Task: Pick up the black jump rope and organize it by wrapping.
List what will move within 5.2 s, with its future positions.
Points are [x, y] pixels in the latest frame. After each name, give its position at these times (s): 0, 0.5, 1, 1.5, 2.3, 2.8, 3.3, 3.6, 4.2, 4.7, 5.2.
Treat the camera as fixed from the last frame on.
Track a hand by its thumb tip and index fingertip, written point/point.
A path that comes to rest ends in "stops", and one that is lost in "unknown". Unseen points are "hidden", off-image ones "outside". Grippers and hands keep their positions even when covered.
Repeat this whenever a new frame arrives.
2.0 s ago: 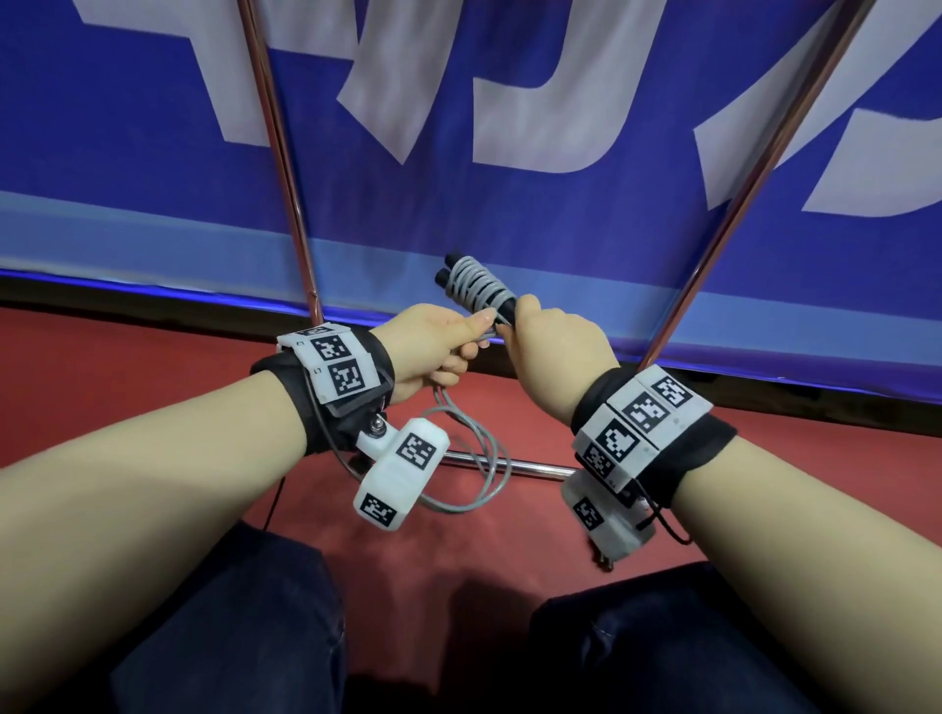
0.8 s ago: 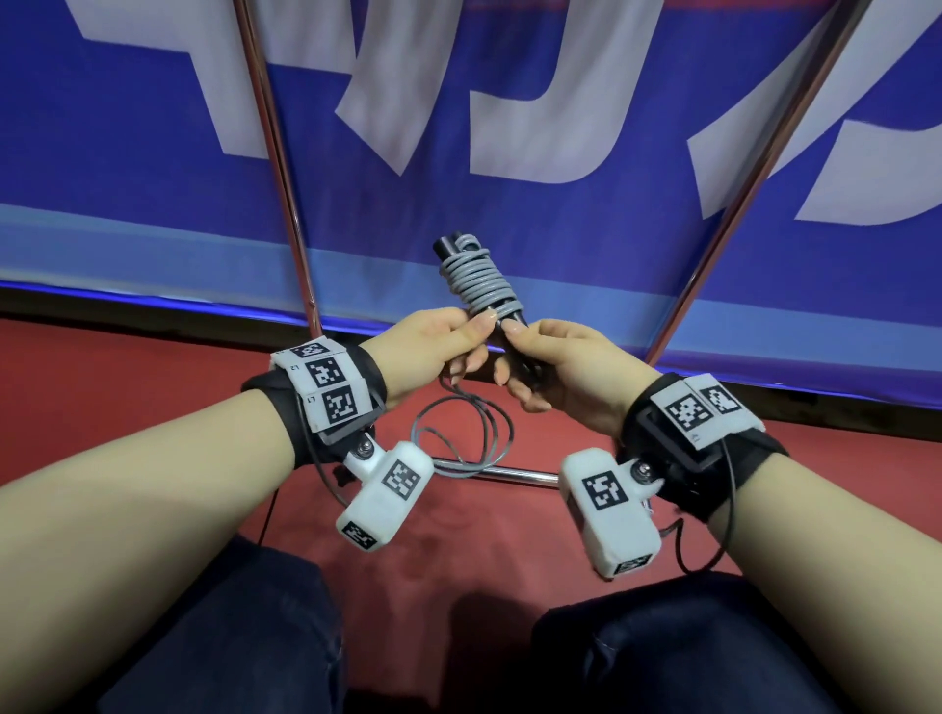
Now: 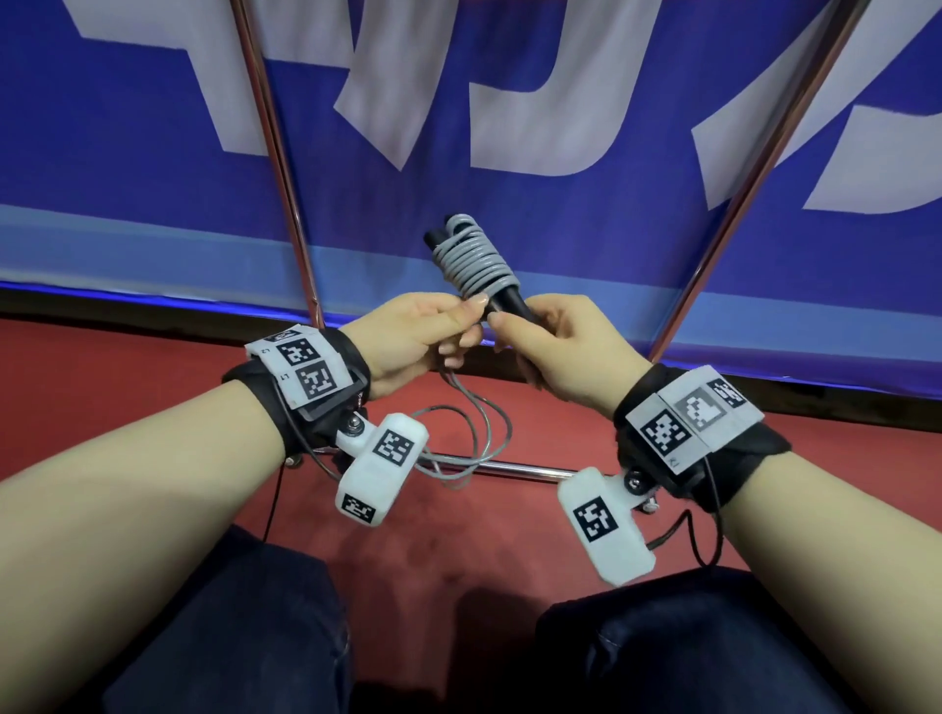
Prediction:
jump rope with black handles and gray cord: [493, 286] [487, 282] [494, 291] [478, 291] [490, 285] [481, 289] [448, 281] [510, 365] [508, 304] [533, 318] [555, 318]
left hand: [492, 293]/[470, 336] [493, 278]/[458, 325] [504, 286]/[492, 320] [482, 295]/[476, 328] [498, 296]/[482, 344] [500, 297]/[498, 324] [483, 301]/[463, 328] [486, 372]/[480, 354] [484, 301]/[518, 253] [503, 285]/[496, 291] [509, 329]/[509, 320]
right hand: [492, 317]/[515, 350] [482, 323]/[513, 348] [522, 329]/[517, 333] [467, 325]/[472, 353] [502, 300]/[508, 344] [506, 309]/[516, 323] [493, 351]/[497, 341] [499, 338]/[500, 343] [484, 320]/[499, 280] [507, 309]/[515, 302] [534, 269]/[540, 293]

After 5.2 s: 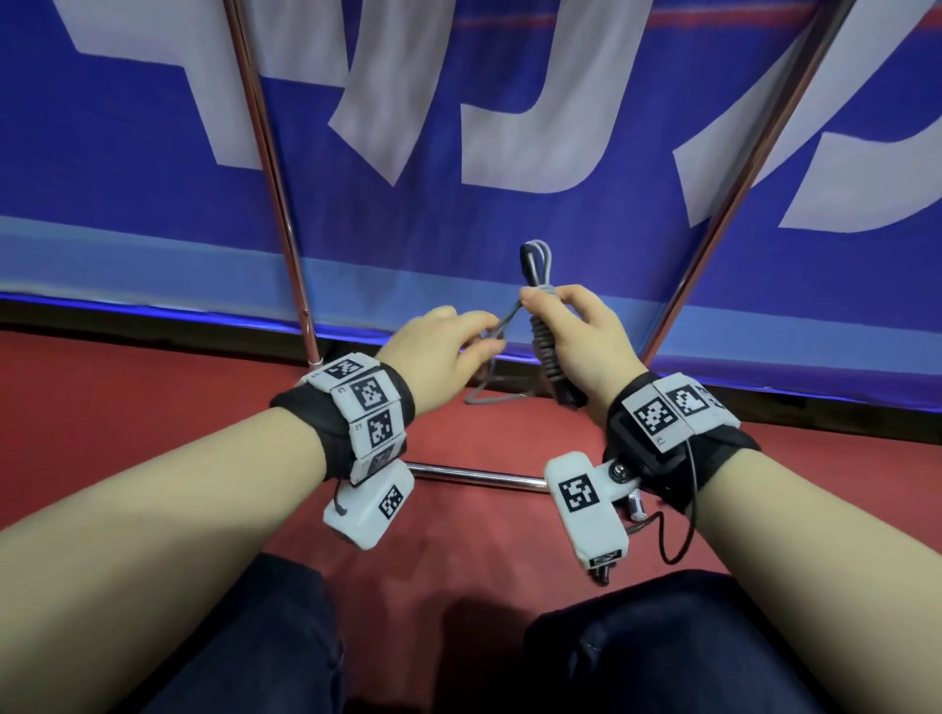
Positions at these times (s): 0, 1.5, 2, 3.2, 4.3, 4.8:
jump rope with black handles and gray cord: [545, 331] [536, 342] [536, 349] [489, 322] [513, 337] [505, 322]
left hand: [500, 342]/[500, 333] [522, 288]/[522, 335] [514, 322]/[503, 370] [486, 278]/[474, 326] [491, 285]/[480, 309] [504, 289]/[481, 325]
right hand: [524, 285]/[530, 307] [504, 324]/[509, 328] [511, 294]/[502, 344] [465, 353]/[476, 296] [505, 344]/[462, 347] [480, 354]/[498, 321]

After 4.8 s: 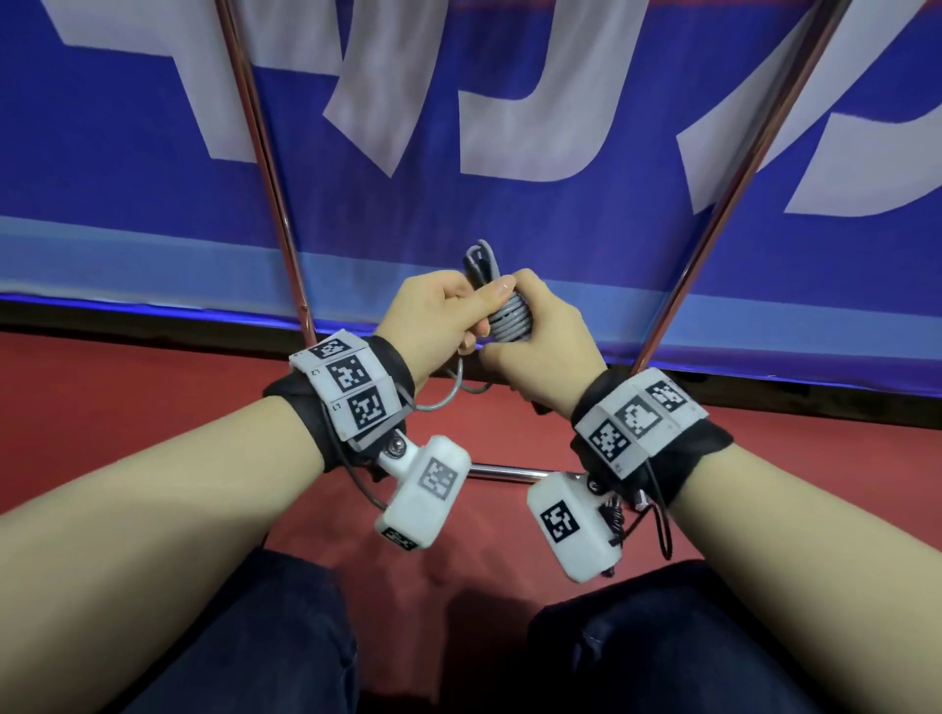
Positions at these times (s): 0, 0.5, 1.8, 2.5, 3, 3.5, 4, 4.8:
jump rope with black handles and gray cord: [508, 315] [542, 339] [528, 340] [487, 317] [533, 338] [512, 315] [528, 328] [532, 345]
left hand: [506, 280]/[483, 318] [502, 291]/[510, 289] [497, 292]/[479, 311] [492, 267]/[459, 310] [508, 291]/[485, 317] [501, 262]/[465, 312] [498, 280]/[483, 332] [493, 279]/[501, 286]
right hand: [483, 347]/[500, 314] [532, 372]/[504, 333] [515, 385]/[484, 317] [465, 348]/[483, 296] [511, 370]/[508, 344] [485, 341]/[489, 324] [501, 340]/[525, 289] [516, 338]/[478, 320]

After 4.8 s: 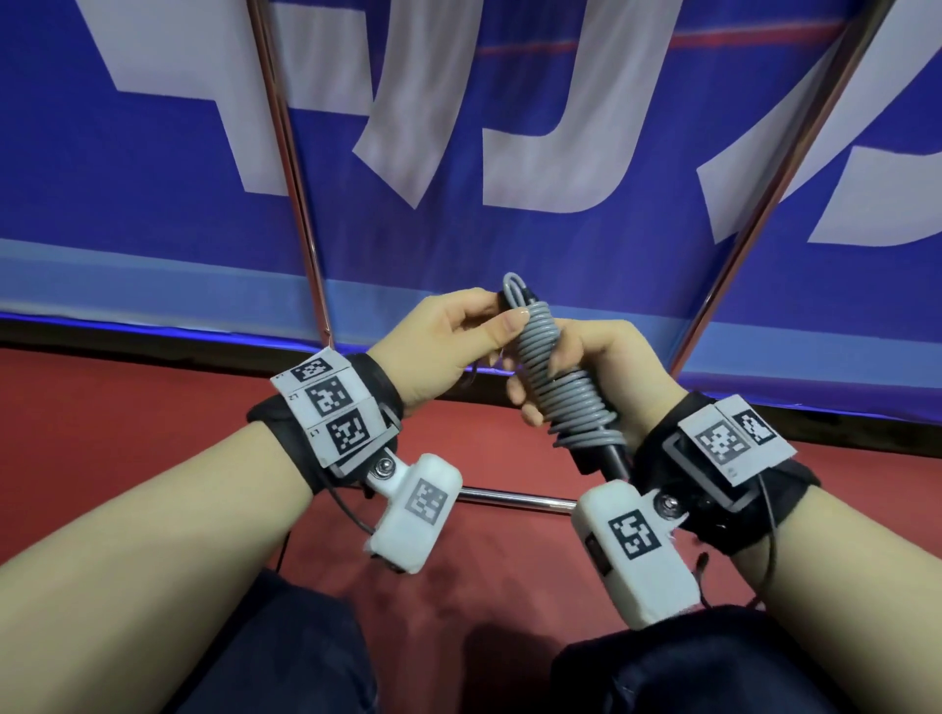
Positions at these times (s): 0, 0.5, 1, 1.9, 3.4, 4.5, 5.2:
jump rope with black handles and gray cord: [559, 380] [544, 370] [561, 376] [540, 374] [572, 381] [526, 374] [517, 339]
left hand: [521, 314]/[528, 320] [525, 303]/[527, 325] [513, 327]/[524, 293] [522, 299]/[530, 329] [570, 331]/[582, 331] [544, 308]/[571, 310] [527, 283]/[532, 255]
right hand: [544, 374]/[506, 354] [527, 285]/[505, 358] [538, 286]/[518, 356] [525, 291]/[504, 338] [573, 270]/[502, 352] [557, 293]/[543, 264] [549, 273]/[549, 240]

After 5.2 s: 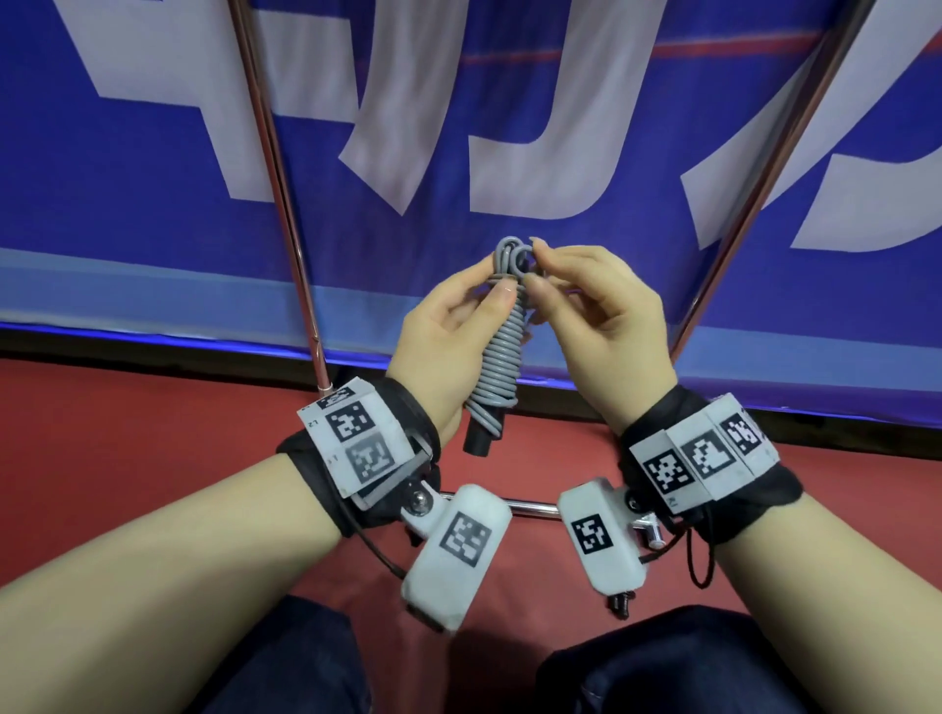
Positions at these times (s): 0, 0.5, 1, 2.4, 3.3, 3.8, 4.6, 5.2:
jump rope with black handles and gray cord: [500, 347] [502, 373] [494, 377] [531, 393] [546, 382] [553, 384] [557, 403] [551, 403]
left hand: [509, 291]/[515, 263] [509, 323]/[520, 295] [507, 298]/[526, 301] [504, 309]/[493, 316] [501, 304]/[517, 314] [520, 305]/[520, 302] [525, 339]/[531, 353] [512, 341]/[508, 353]
right hand: [531, 281]/[530, 249] [528, 287]/[536, 296] [526, 308]/[532, 312] [521, 303]/[493, 302] [526, 289]/[507, 325] [534, 285]/[510, 321] [539, 328]/[511, 362] [504, 298]/[506, 354]

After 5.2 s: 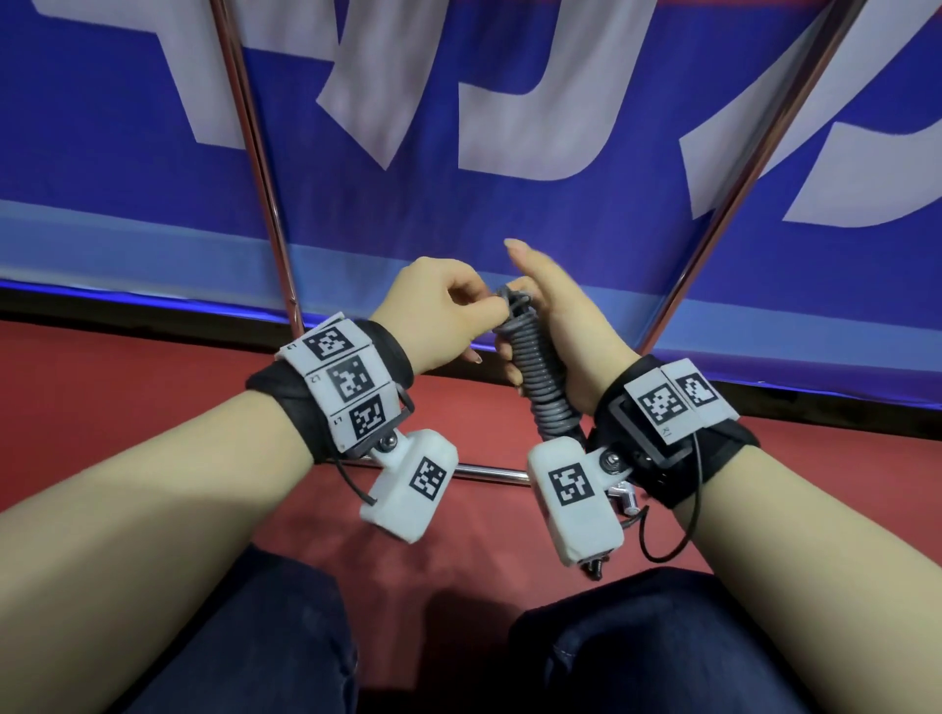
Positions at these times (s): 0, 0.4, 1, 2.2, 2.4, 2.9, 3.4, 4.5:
jump rope with black handles and gray cord: [539, 369] [525, 385] [503, 372] [519, 335] [514, 360] [451, 379] [435, 288] outside
left hand: [500, 304]/[496, 316] [505, 296]/[500, 312] [477, 275]/[479, 289] [511, 317]/[472, 321] [482, 324]/[479, 321] [473, 317]/[465, 291] [460, 190]/[450, 182] outside
right hand: [494, 258]/[494, 317] [512, 283]/[492, 326] [474, 350]/[458, 332] [495, 341]/[524, 335] [462, 365]/[488, 347] [487, 333]/[479, 327] [484, 204]/[482, 211] outside

